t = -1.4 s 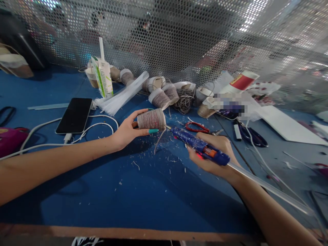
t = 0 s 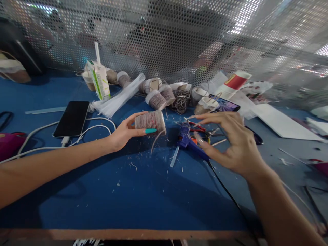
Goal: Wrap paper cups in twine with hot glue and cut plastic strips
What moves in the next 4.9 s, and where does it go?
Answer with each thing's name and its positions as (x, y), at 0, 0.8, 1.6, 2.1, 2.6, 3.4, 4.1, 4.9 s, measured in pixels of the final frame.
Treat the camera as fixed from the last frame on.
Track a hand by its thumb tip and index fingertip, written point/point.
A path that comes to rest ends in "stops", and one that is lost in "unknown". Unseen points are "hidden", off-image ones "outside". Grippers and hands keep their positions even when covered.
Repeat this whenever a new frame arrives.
twine-wrapped paper cup: (150, 122) (152, 125) (154, 128) (154, 128) (154, 128) (155, 131) stops
left hand: (188, 130)/(187, 113) (190, 133)/(190, 117) (190, 136)/(191, 118) (190, 137)/(191, 119) (191, 137)/(191, 119) (190, 140)/(193, 122) (191, 144)/(195, 124) (190, 144)/(194, 124)
right hand: (236, 138)/(239, 129) (227, 156)/(232, 158) (229, 152)/(229, 153) (226, 160)/(225, 166) (228, 149)/(229, 156) unknown

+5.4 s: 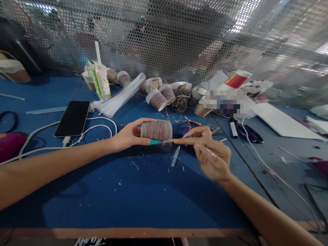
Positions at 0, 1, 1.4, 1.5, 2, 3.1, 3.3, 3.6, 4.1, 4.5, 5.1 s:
twine-wrapped paper cup: (157, 132) (157, 135) (157, 135) (157, 135) (157, 135) (158, 137) (158, 138) (158, 139) (152, 126) (155, 130) (151, 122)
left hand: (192, 143)/(195, 123) (191, 149)/(195, 125) (190, 148)/(195, 124) (190, 148)/(195, 123) (188, 148)/(195, 122) (188, 146)/(197, 124) (188, 147)/(198, 125) (189, 148)/(199, 128) (186, 138)/(188, 118) (188, 141)/(192, 120) (183, 128)/(187, 117)
right hand: (239, 145)/(220, 142) (237, 134)/(234, 142) (249, 136)/(246, 154) (244, 139)/(245, 158) (232, 137)/(235, 144) (218, 138)/(208, 129) (216, 138)/(209, 129) (220, 134)/(215, 125) (219, 136)/(234, 134) (220, 135)/(228, 133) (223, 147)/(227, 137)

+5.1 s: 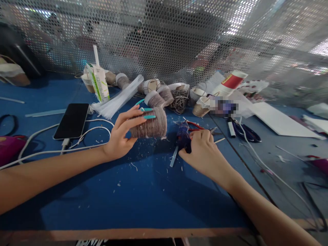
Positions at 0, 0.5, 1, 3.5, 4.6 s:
blue hot glue gun: (184, 140) (194, 130) (206, 145) (199, 150) hidden
left hand: (181, 129)/(185, 118) (179, 131)/(187, 126) (184, 132)/(182, 109) (185, 133)/(183, 112) (185, 136)/(185, 114)
right hand: (222, 147)/(226, 138) (227, 132)/(230, 132) (229, 148)/(233, 149) (225, 149)/(235, 156) unknown

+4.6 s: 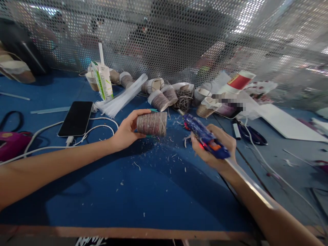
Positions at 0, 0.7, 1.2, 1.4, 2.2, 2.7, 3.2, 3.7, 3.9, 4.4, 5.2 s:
twine-wrapped paper cup: (152, 124) (155, 127) (156, 129) (156, 129) (157, 132) (156, 129) (157, 129) (158, 135) stops
left hand: (188, 136)/(189, 113) (188, 139)/(191, 117) (188, 139)/(192, 118) (189, 139)/(193, 119) (190, 144)/(196, 121) (190, 142)/(194, 118) (190, 143)/(193, 118) (190, 148)/(197, 123) (190, 148)/(197, 124) (189, 145)/(194, 121) (189, 145)/(195, 123)

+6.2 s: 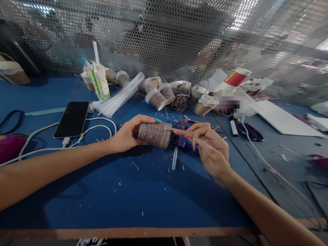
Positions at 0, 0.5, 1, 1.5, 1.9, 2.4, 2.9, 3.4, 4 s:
twine-wrapped paper cup: (155, 135) (156, 136) (153, 130) (146, 129) (145, 130) (147, 129) (148, 130) (152, 132) (154, 133)
right hand: (239, 140)/(232, 144) (233, 135)/(227, 138) (232, 129)/(231, 131) (232, 141)/(226, 141) (239, 154)/(221, 151) (230, 153)/(222, 152) (232, 153)/(224, 150) (235, 158)/(227, 147) (229, 157)/(224, 145)

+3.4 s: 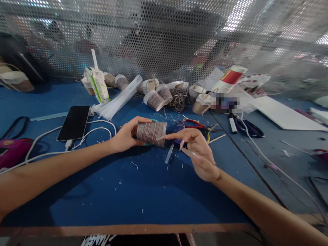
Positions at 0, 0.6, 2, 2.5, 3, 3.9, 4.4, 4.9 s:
twine-wrapped paper cup: (152, 133) (154, 134) (157, 136) (153, 131) (157, 141) (152, 129) (145, 125) (145, 125)
left hand: (187, 143)/(188, 123) (186, 144)/(189, 124) (188, 146)/(191, 125) (187, 141)/(186, 121) (189, 145)/(194, 129) (183, 135)/(187, 119) (185, 139)/(187, 115) (188, 143)/(189, 145)

